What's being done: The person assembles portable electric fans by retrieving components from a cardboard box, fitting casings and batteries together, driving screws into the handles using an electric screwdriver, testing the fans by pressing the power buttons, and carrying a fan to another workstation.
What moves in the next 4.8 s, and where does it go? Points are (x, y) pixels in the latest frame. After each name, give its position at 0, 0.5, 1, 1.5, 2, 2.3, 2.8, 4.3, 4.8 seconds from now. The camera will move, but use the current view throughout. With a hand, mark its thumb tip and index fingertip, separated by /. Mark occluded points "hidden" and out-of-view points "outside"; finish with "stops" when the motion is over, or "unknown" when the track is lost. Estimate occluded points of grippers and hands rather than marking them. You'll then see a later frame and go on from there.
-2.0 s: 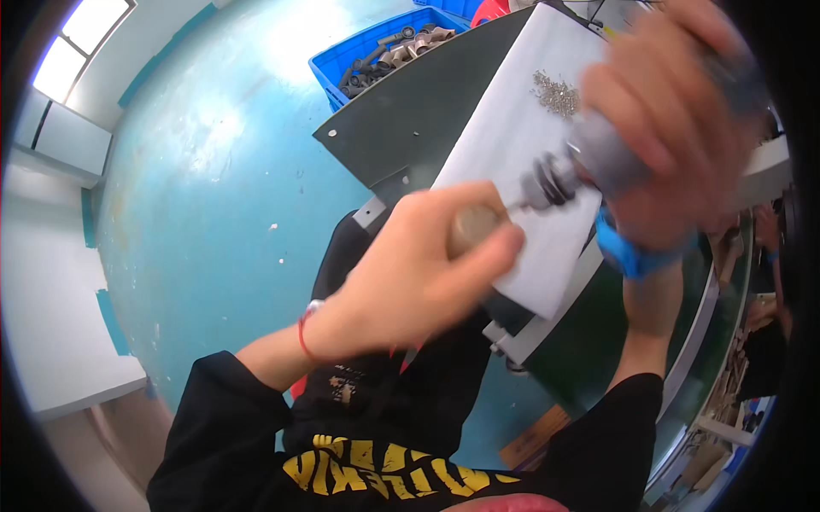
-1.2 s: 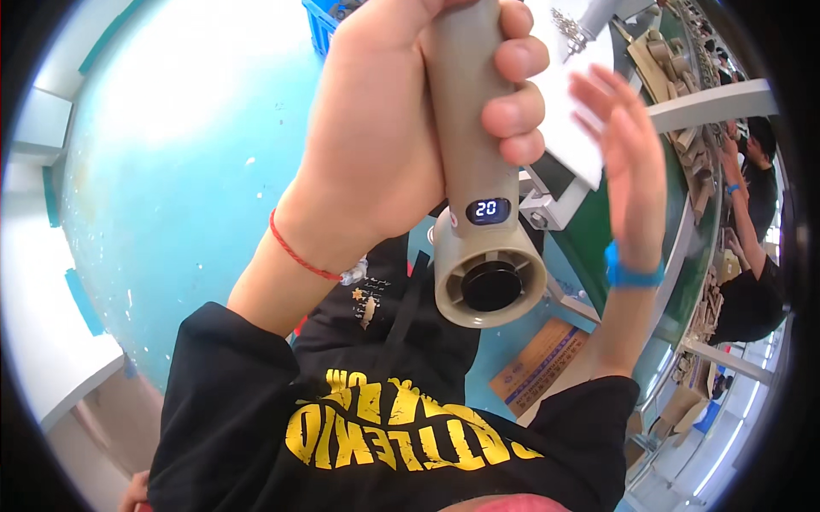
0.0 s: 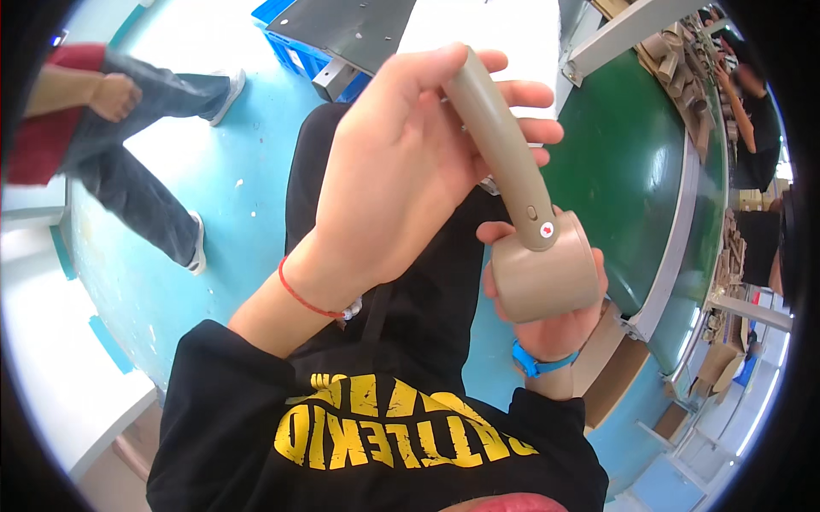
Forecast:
beige handheld fan with black hub: (523, 198) (512, 187) (504, 196) (492, 201) (491, 194) (475, 175) (468, 186) (511, 157) (479, 132)
left hand: (435, 43)/(513, 65) (435, 65)/(489, 72) (504, 191)/(505, 131) (512, 229)/(512, 146) (486, 229)/(519, 187) (479, 211)/(498, 160) (465, 231)/(491, 170) (508, 200)/(540, 139) (479, 192)/(498, 90)
right hand: (617, 248)/(540, 195) (592, 228)/(524, 188) (592, 235)/(516, 191) (581, 241)/(515, 207) (552, 264)/(522, 215) (546, 243)/(513, 190) (537, 258)/(503, 204) (578, 235)/(544, 182) (542, 204)/(550, 165)

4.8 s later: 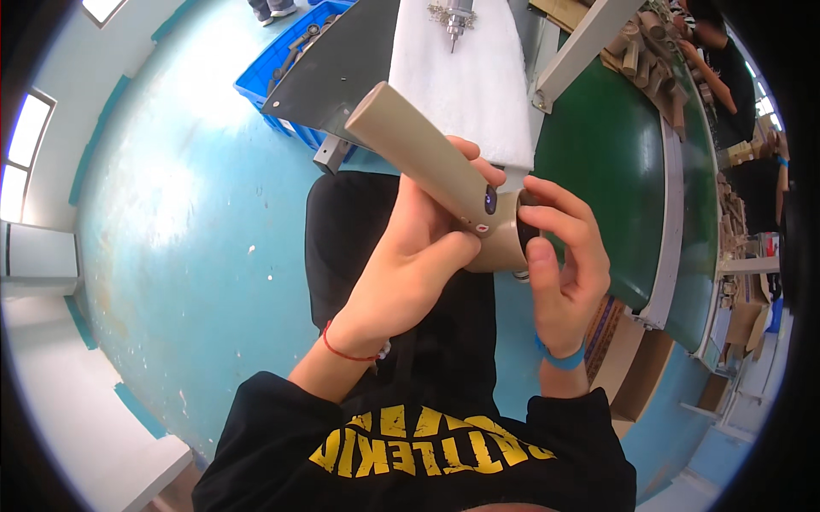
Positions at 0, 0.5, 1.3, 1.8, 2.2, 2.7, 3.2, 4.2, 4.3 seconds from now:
beige handheld fan with black hub: (461, 192) (464, 175) (475, 220) (470, 216) (473, 214) (481, 219) (489, 207) (502, 222) (499, 210)
left hand: (470, 247)/(472, 148) (493, 233)/(490, 147) (477, 235)/(487, 179) (494, 231)/(508, 174) (509, 240)/(513, 180) (514, 239)/(518, 181) (512, 242)/(510, 191) (518, 249)/(518, 207) (518, 244)/(509, 194)
right hand: (528, 244)/(530, 208) (515, 227)/(524, 194) (503, 227)/(508, 209) (517, 228)/(535, 210) (540, 224)/(548, 212) (538, 221)/(542, 211) (538, 228)/(552, 228) (563, 247)/(572, 247) (573, 257)/(580, 256)

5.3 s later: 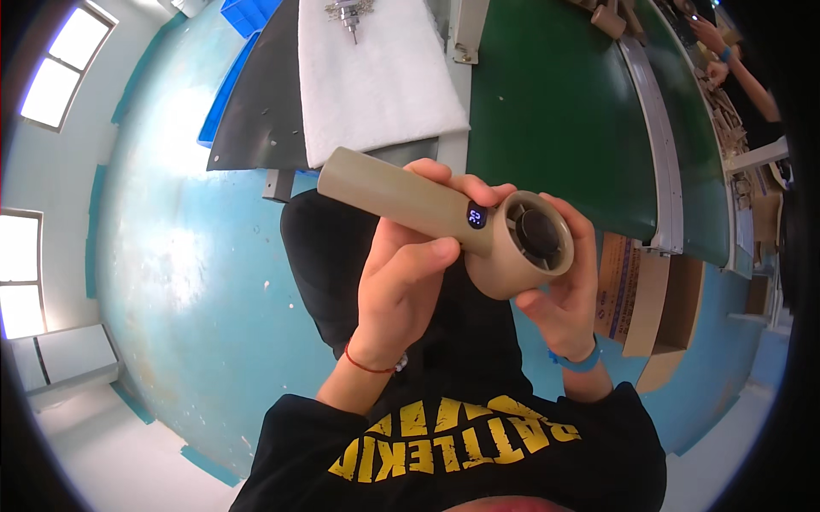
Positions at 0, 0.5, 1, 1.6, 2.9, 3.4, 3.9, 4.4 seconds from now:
beige handheld fan with black hub: (455, 218) (477, 169) (482, 137) (522, 168) hidden hidden hidden hidden
left hand: (453, 244)/(457, 166) (464, 178)/(463, 129) (474, 123)/(477, 103) (532, 183)/(519, 136) (518, 153)/(518, 150) (541, 163)/(542, 159) (502, 149)/(499, 142) (543, 312)/(571, 285)
right hand: (515, 309)/(552, 195) (567, 155)/(563, 115) (579, 21)/outside outside (574, 52)/(573, 49) (508, 416)/(506, 414) (547, 348)/(546, 345) (619, 347)/(632, 345)

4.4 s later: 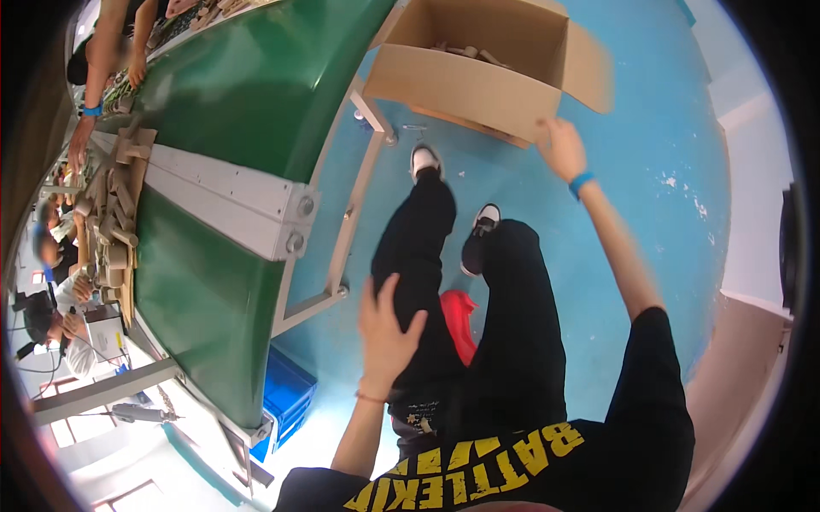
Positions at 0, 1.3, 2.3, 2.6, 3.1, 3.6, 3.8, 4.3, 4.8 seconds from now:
large open cardboard box: (480, 64) (525, 136) (519, 125) (517, 120) (526, 122) (519, 130) stops
beige handheld fan with blue battery: hidden hidden (550, 135) (550, 135) (548, 144) (567, 88) (595, 132) (618, 187) (588, 222)
beige fan handle cover: hidden hidden hidden hidden hidden (566, 99) (608, 109) (631, 167) (593, 239)
red plastic stool: (457, 326) (459, 365) (533, 263) (553, 264) stops
left hand: (419, 315)/(393, 278) (494, 394)/(486, 392) (554, 266)/(542, 270) (489, 181)/(459, 161) (482, 185)/(453, 164) (479, 178)/(450, 160) (533, 160)/(517, 147) (556, 199)/(571, 164) (498, 172)/(530, 178)
right hand: (542, 145)/(544, 123) (522, 233)/(533, 219) (519, 225)/(517, 216) (524, 175)/(522, 179) (527, 160)/(523, 158) (561, 120)/(554, 112) (591, 138)/(590, 112) (643, 155)/(632, 119) (599, 243)/(585, 223)

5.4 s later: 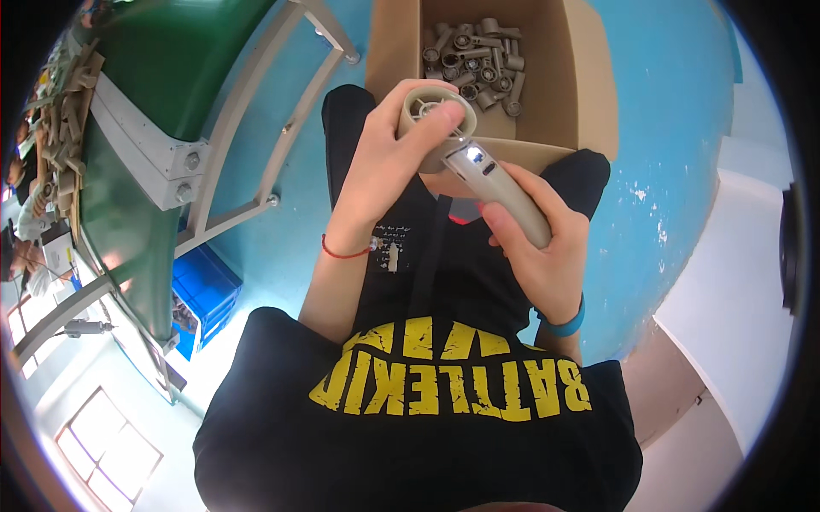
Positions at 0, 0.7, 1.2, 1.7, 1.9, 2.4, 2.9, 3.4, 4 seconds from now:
beige handheld fan with blue battery: (471, 160) (471, 170) (458, 191) (388, 258) (344, 284) (286, 297) (154, 156) (139, 183) (135, 206)
beige fan handle cover: (497, 189) (499, 193) (509, 148) (389, 164) (334, 184) (254, 172) (311, 269) hidden hidden
left hand: (430, 93)/(450, 95) (438, 110)/(444, 114) (444, 128)/(451, 105) (402, 168)/(442, 187) (348, 182)/(393, 184) (236, 163)/(294, 152) (314, 269)/(313, 269) (160, 238)/(141, 234) (162, 227)/(142, 220)
right hand: (486, 212)/(501, 173) (514, 205)/(507, 183) (527, 176)/(495, 156) (440, 179)/(426, 151) (379, 247)/(346, 178) (322, 296)/(261, 229) (135, 159)/(119, 114) (151, 148)/(136, 107) (68, 215)/(70, 173)

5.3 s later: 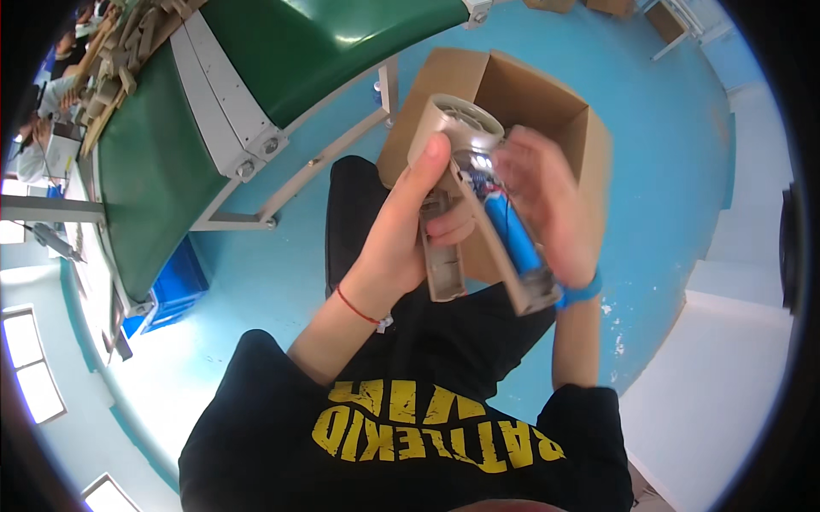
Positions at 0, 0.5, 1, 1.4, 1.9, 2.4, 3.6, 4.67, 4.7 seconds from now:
beige handheld fan with blue battery: (484, 192) (457, 176) (480, 171) (471, 180) (464, 203) (457, 201) (437, 201) (132, 22) (136, 20)
beige fan handle cover: (442, 250) (502, 219) (511, 201) (502, 211) (498, 236) (493, 237) (459, 232) hidden hidden
left hand: (429, 138)/(493, 163) (395, 120)/(457, 108) (440, 171)/(427, 108) (458, 195)/(428, 111) (476, 223)/(416, 87) (480, 237)/(406, 100) (462, 219)/(416, 129) (143, 17)/(150, 16) (140, 19)/(147, 19)
right hand: (524, 191)/(504, 140) (511, 252)/(507, 221) (534, 243)/(539, 197) (511, 257)/(517, 212) (484, 269)/(498, 221) (485, 271)/(506, 222) (458, 236)/(463, 204) (403, 256)/(399, 241) (405, 259)/(401, 245)

